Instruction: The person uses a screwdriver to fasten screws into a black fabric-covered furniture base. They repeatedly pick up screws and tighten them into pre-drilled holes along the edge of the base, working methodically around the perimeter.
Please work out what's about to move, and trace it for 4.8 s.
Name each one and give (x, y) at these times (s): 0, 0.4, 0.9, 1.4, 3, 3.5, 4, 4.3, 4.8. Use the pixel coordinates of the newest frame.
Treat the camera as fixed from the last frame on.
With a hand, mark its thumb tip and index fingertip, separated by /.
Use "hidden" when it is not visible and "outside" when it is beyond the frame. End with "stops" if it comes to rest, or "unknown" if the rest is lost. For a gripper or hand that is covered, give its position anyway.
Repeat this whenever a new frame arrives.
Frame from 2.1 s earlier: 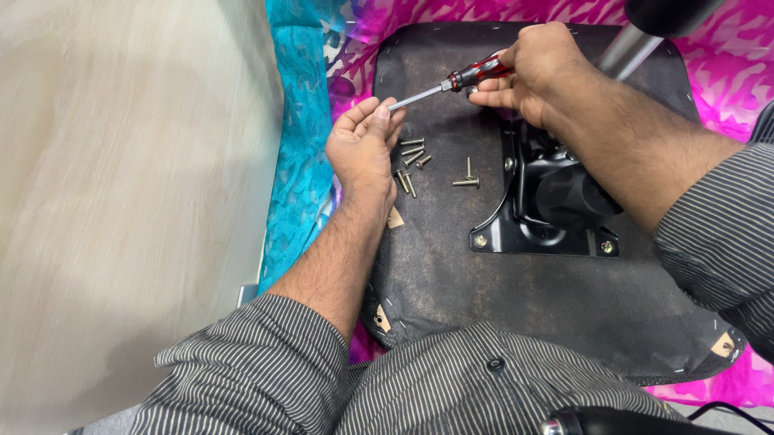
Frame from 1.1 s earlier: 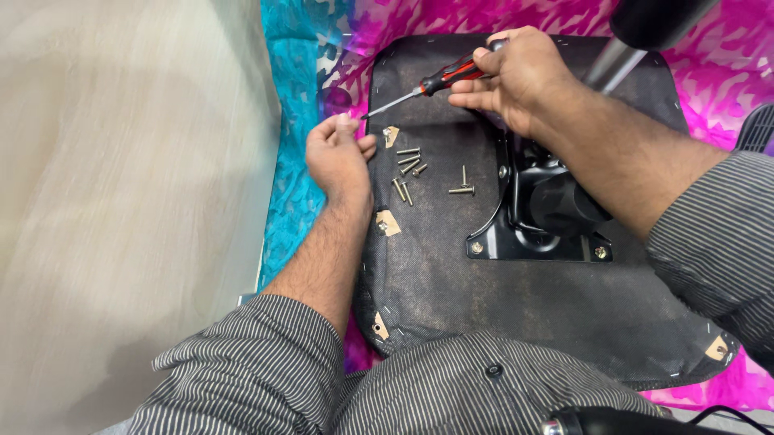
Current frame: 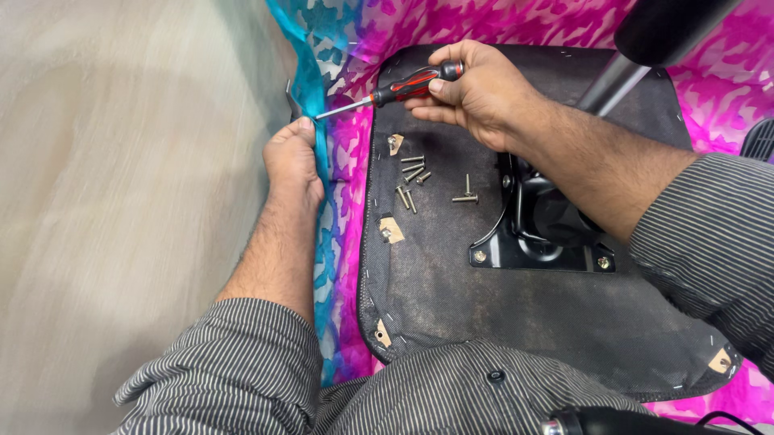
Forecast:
red and black screwdriver: (391, 92) (389, 90) (381, 93) (390, 95) hidden hidden (389, 76) (450, 70) (445, 46)
pink and turquoise patterned cloth: (317, 99) (319, 96) (316, 97) (319, 96) (330, 108) stops
left hand: (308, 120)/(318, 119) (306, 112)/(314, 108) (298, 113)/(301, 112) (300, 113)/(311, 102) unknown
right hand: (436, 81)/(432, 57) (437, 82)/(434, 56) (428, 87)/(426, 62) (448, 80)/(442, 73) unknown

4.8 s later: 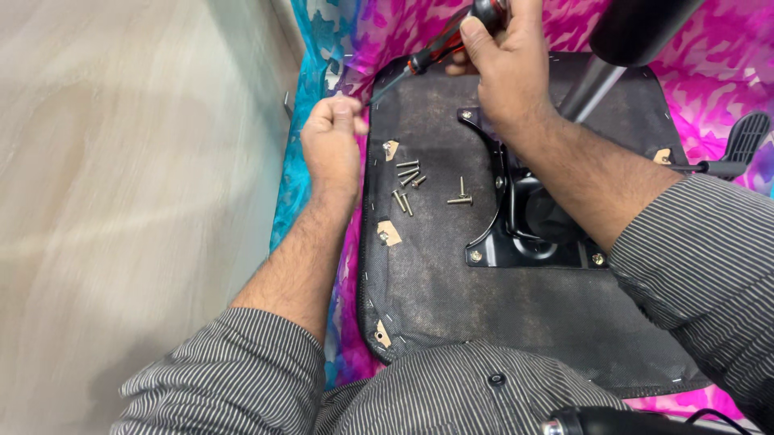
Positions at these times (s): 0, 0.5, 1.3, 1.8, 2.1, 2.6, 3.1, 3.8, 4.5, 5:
red and black screwdriver: (437, 50) (401, 66) (393, 79) (385, 80) (385, 78) (386, 78) (384, 77) (390, 83) stops
left hand: (344, 92)/(360, 102) (360, 128)/(366, 152) (392, 146)/(381, 141) (393, 143)/(381, 141) (398, 151)/(382, 143) stops
right hand: (467, 18)/(480, 2) (409, 25)/(425, 9) (391, 59)/(402, 18) (387, 92)/(387, 22) (376, 92)/(386, 14) (378, 89)/(390, 18) (381, 89)/(390, 18) (379, 105)/(389, 15) (384, 106)/(398, 19) (389, 99)/(405, 11)

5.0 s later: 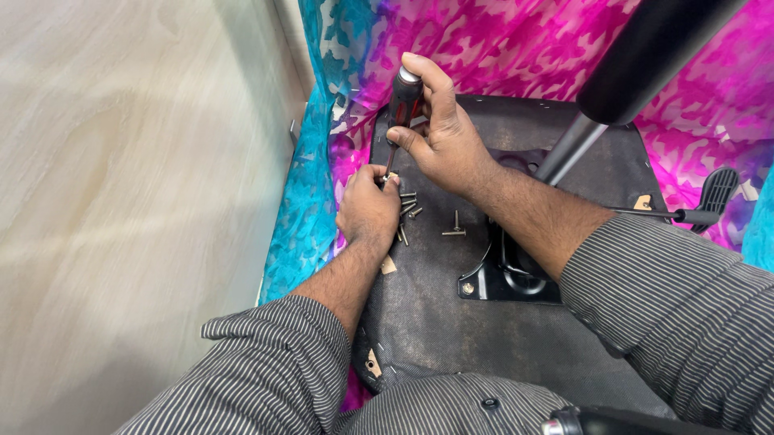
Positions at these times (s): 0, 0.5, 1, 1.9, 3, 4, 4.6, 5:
right hand: (392, 135)/(413, 60) (394, 134)/(410, 66) (383, 138)/(402, 61) (388, 133)/(399, 60) (401, 131)/(398, 60) (390, 137)/(405, 60) (387, 141)/(396, 67) (392, 133)/(403, 71)

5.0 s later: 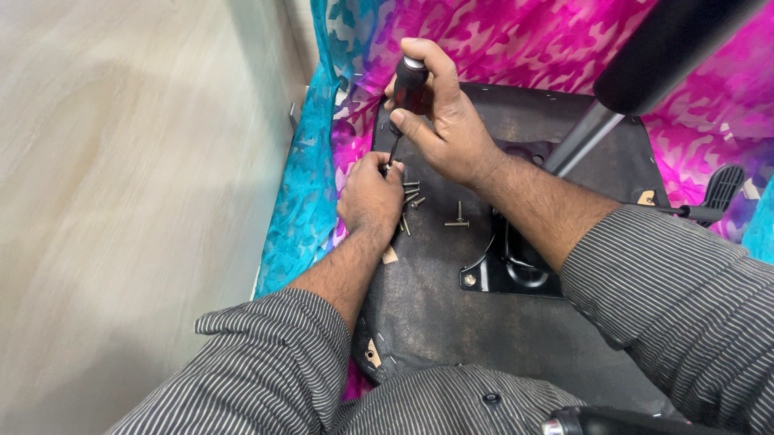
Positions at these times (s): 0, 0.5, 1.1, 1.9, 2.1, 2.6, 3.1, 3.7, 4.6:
right hand: (396, 119)/(410, 53) (386, 126)/(404, 49) (385, 129)/(408, 53) (393, 124)/(415, 50) (383, 129)/(411, 49) (391, 119)/(417, 35) (389, 126)/(411, 45) (389, 119)/(413, 48) (400, 116)/(406, 52)

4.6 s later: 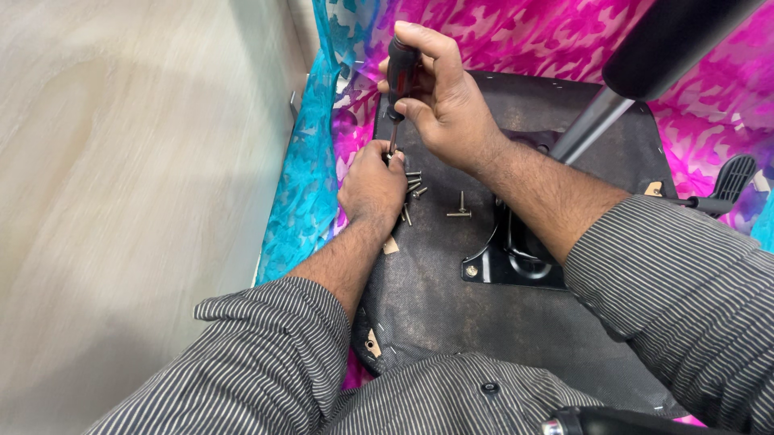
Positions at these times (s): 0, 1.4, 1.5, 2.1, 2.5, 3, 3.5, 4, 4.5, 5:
right hand: (401, 104)/(407, 36) (395, 108)/(419, 28) (394, 104)/(418, 26) (394, 110)/(418, 31) (395, 110)/(411, 37) (395, 101)/(419, 30) (396, 92)/(419, 30) (393, 106)/(411, 36) (393, 108)/(411, 32) (388, 119)/(405, 33)

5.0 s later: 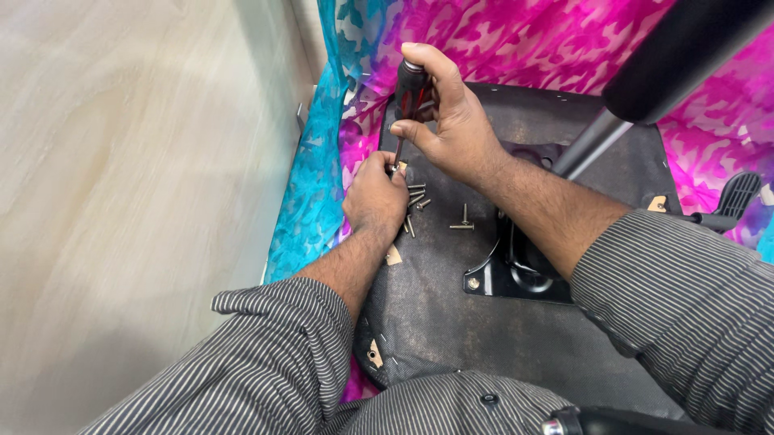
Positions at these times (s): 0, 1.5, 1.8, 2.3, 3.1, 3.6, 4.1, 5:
right hand: (393, 131)/(411, 50) (391, 123)/(409, 51) (391, 125)/(412, 51) (390, 130)/(409, 52) (399, 120)/(422, 46) (404, 117)/(419, 48) stops

